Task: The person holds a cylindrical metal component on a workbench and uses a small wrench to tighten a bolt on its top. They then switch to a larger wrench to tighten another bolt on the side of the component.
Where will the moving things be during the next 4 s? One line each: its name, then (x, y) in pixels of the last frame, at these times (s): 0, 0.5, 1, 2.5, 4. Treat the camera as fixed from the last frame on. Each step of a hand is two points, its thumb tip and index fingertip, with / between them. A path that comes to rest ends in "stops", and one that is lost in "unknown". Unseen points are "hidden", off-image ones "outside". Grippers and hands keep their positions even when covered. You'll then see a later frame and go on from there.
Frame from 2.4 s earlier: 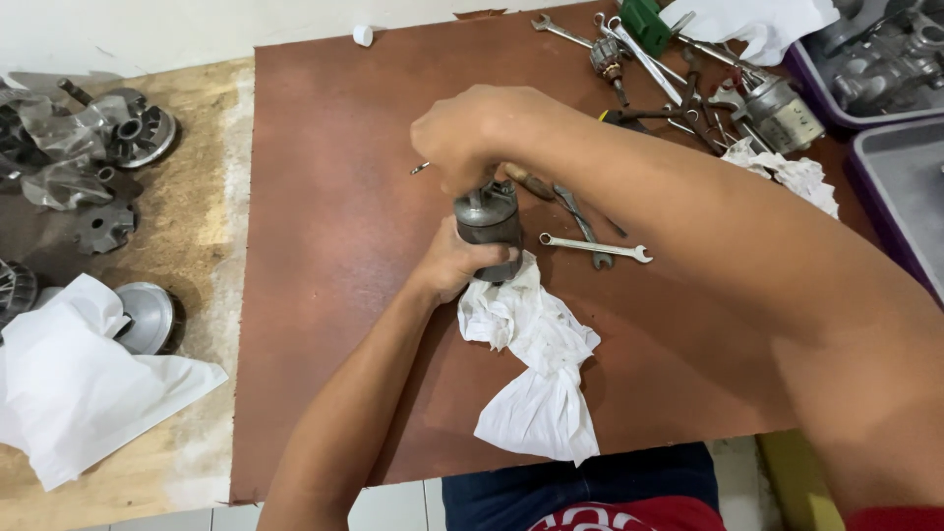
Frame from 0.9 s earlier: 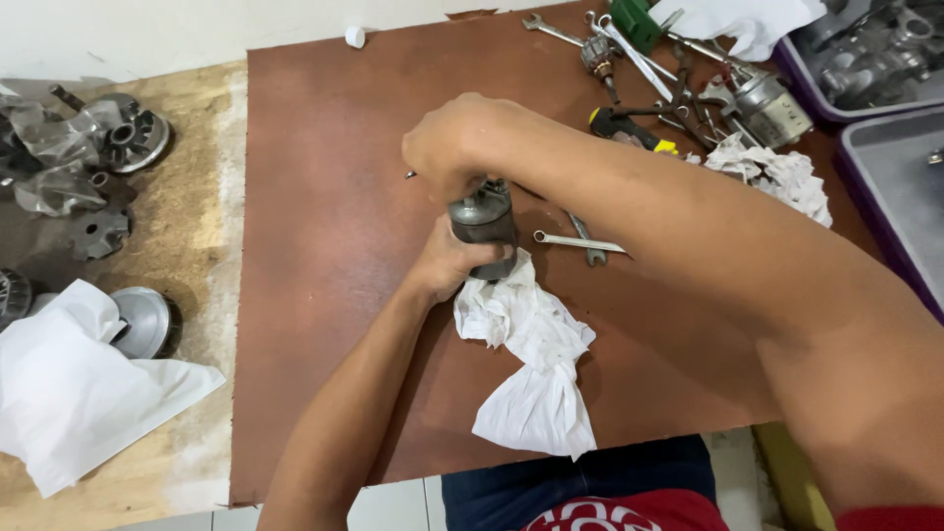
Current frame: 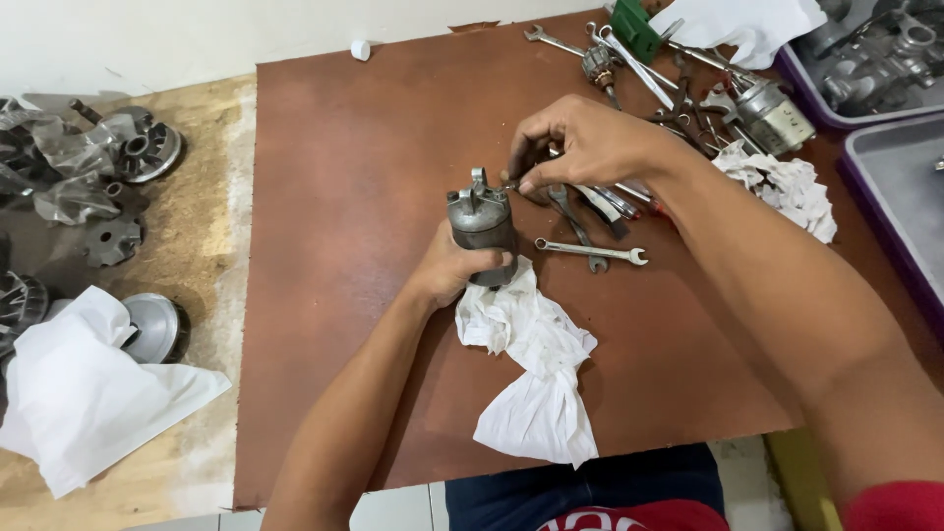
small steel wrench: (528, 174) (527, 170) (506, 194) (537, 163) (516, 180)

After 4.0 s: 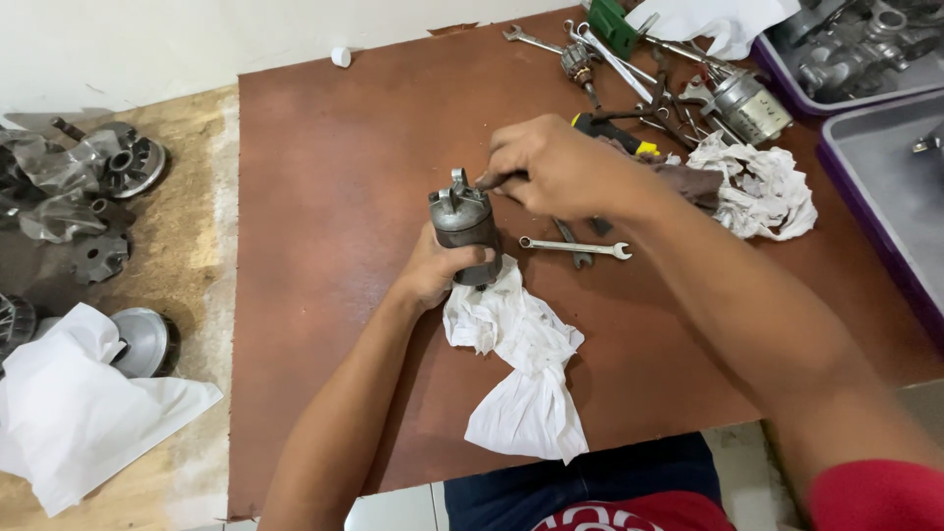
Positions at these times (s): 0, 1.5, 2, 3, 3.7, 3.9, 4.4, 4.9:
small steel wrench: (504, 178) (505, 180) (508, 171) (506, 179) (494, 159) (510, 152) (545, 136) (524, 148)
right hand: (504, 190)/(500, 195) (498, 193)/(495, 189) (494, 187)/(487, 189) (506, 175)/(495, 192) (506, 151)/(489, 165) (508, 171)/(480, 177) (540, 145)/(524, 141) (508, 165)/(493, 172)

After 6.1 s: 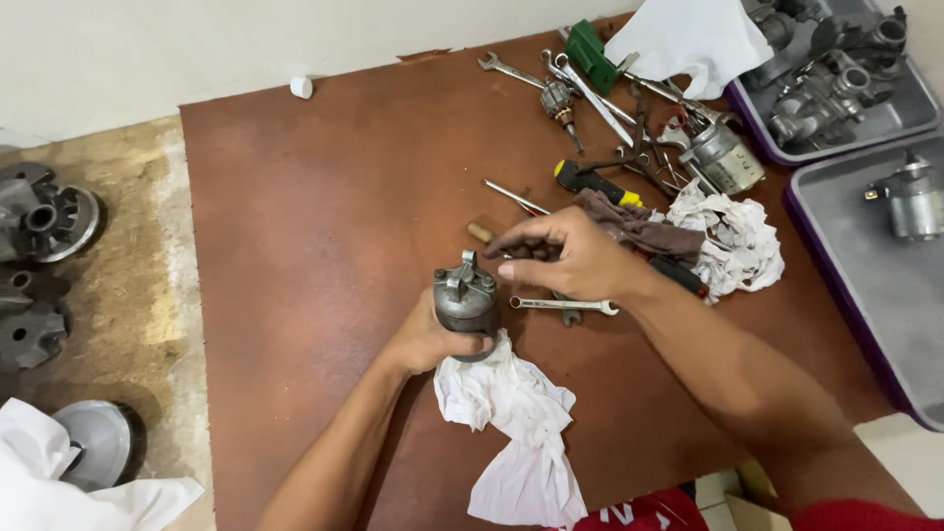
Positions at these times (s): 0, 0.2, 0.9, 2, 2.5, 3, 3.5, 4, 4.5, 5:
small steel wrench: (524, 252) (517, 260) (519, 258) (544, 247) (521, 240) (506, 294) (527, 249) (519, 235) (513, 287) (516, 272)
right hand: (505, 273)/(500, 261) (495, 281)/(492, 271) (482, 282)/(493, 272) (532, 264)/(520, 253) (512, 259)/(496, 261) (510, 311)/(509, 305) (516, 262)/(507, 262) (509, 260)/(494, 257) (516, 308)/(514, 295) (497, 283)/(493, 276)

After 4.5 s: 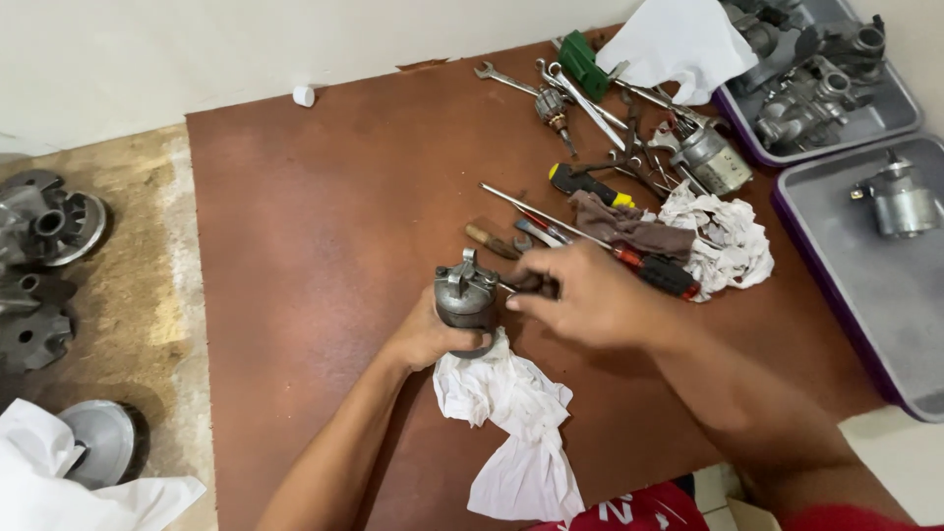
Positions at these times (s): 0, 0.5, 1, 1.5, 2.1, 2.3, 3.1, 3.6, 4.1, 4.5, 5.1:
cylindrical metal starter motor: (466, 302) (468, 303) (470, 303) (467, 307) (470, 322) (472, 325) (471, 320) (449, 302) (410, 279) (402, 280) (433, 305)
small steel wrench: (516, 289) (518, 274) (517, 270) (513, 275) (527, 313) (527, 313) (525, 310) (527, 299) (518, 317) (520, 356) hidden
left hand: (492, 346)/(486, 312) (495, 347)/(490, 312) (495, 351)/(491, 313) (497, 348)/(490, 316) (508, 355)/(487, 295) (517, 357)/(489, 293) (465, 331)/(481, 292) (420, 283)/(449, 277) (352, 258)/(422, 253) (342, 260)/(414, 254) (386, 257)/(439, 269)
right hand: (520, 309)/(518, 296) (501, 285)/(496, 278) (493, 283)/(500, 281) (501, 286)/(494, 278) (484, 335)/(494, 309) (487, 341)/(494, 303) (480, 334)/(487, 295) (508, 309)/(504, 296) (475, 338)/(483, 288) (525, 370)/(527, 366) (456, 375)/(442, 259)

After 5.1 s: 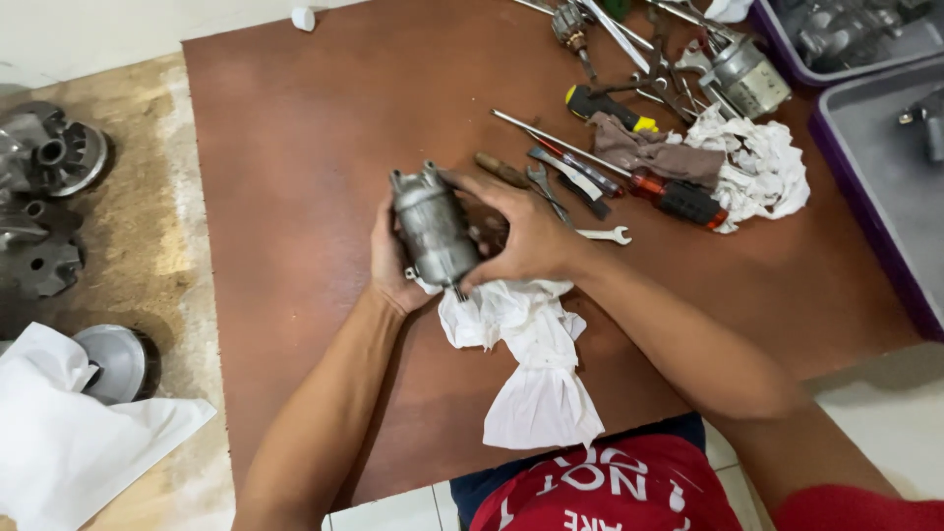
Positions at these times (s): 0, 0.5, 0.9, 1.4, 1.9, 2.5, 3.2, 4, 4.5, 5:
cylindrical metal starter motor: (435, 232) (442, 240) (444, 236) (452, 236) (452, 226) (462, 229) (464, 231) (463, 233) (465, 239) (469, 241)
small steel wrench: hidden hidden hidden hidden hidden (494, 168) (488, 169) (476, 174) (520, 169) (506, 172)
left hand: (386, 184)/(442, 197) (403, 186)/(468, 207) (410, 183)/(469, 204) (417, 206)/(467, 218) (420, 194)/(460, 204) (440, 194)/(472, 204) (445, 197)/(478, 208) (445, 201)/(476, 205) (447, 205)/(474, 208) (451, 208)/(480, 210)
right hand: (458, 301)/(442, 179) (456, 307)/(451, 198) (463, 301)/(453, 189) (470, 292)/(456, 181) (473, 281)/(464, 176) (492, 166)/(477, 162) (483, 163)/(473, 163) (478, 159)/(481, 170) (524, 181)/(516, 172) (478, 188)/(473, 185)

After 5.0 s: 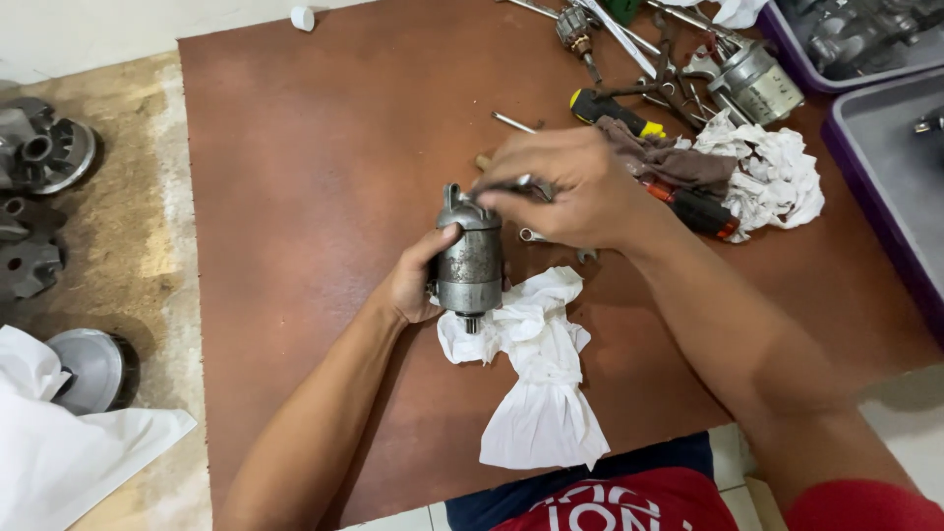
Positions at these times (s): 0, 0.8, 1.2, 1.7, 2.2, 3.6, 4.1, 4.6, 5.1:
small steel wrench: (510, 184) (512, 169) (507, 186) (493, 171) (534, 179) (476, 149) (537, 193) (526, 208) (487, 127)
left hand: (451, 223)/(481, 226) (416, 215)/(482, 233) (425, 217)/(483, 229) (435, 228)/(490, 246) stops
right hand: (480, 201)/(475, 197) (497, 175)/(493, 183) (492, 190)/(490, 194) (451, 174)/(462, 188) (518, 180)/(512, 191) (441, 161)/(467, 190) (533, 197)/(521, 204) (504, 214)/(495, 214) (465, 149)/(477, 168)

